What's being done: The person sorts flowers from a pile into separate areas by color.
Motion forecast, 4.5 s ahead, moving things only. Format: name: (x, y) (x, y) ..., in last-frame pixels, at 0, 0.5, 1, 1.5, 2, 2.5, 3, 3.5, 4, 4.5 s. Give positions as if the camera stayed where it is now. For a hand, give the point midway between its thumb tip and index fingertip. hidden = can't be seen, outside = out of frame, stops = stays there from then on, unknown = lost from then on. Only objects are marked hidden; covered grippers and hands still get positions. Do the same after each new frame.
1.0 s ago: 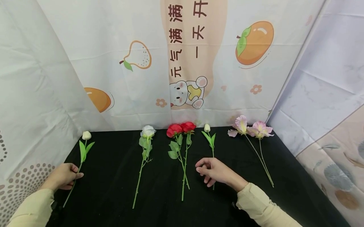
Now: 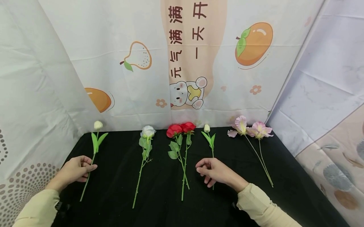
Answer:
white tulip: (94, 154) (105, 151) (122, 150) (146, 145) (172, 138) (189, 136) (201, 138) (207, 144) (209, 151) (211, 152)
left hand: (95, 167) (107, 166) (124, 165) (147, 159) (175, 152) (193, 148) (205, 151) (210, 152) (211, 157) (212, 158)
right hand: (200, 171) (200, 172) (199, 172) (197, 173) (193, 178) (190, 181) (196, 183) (198, 184) (202, 185) (206, 185)

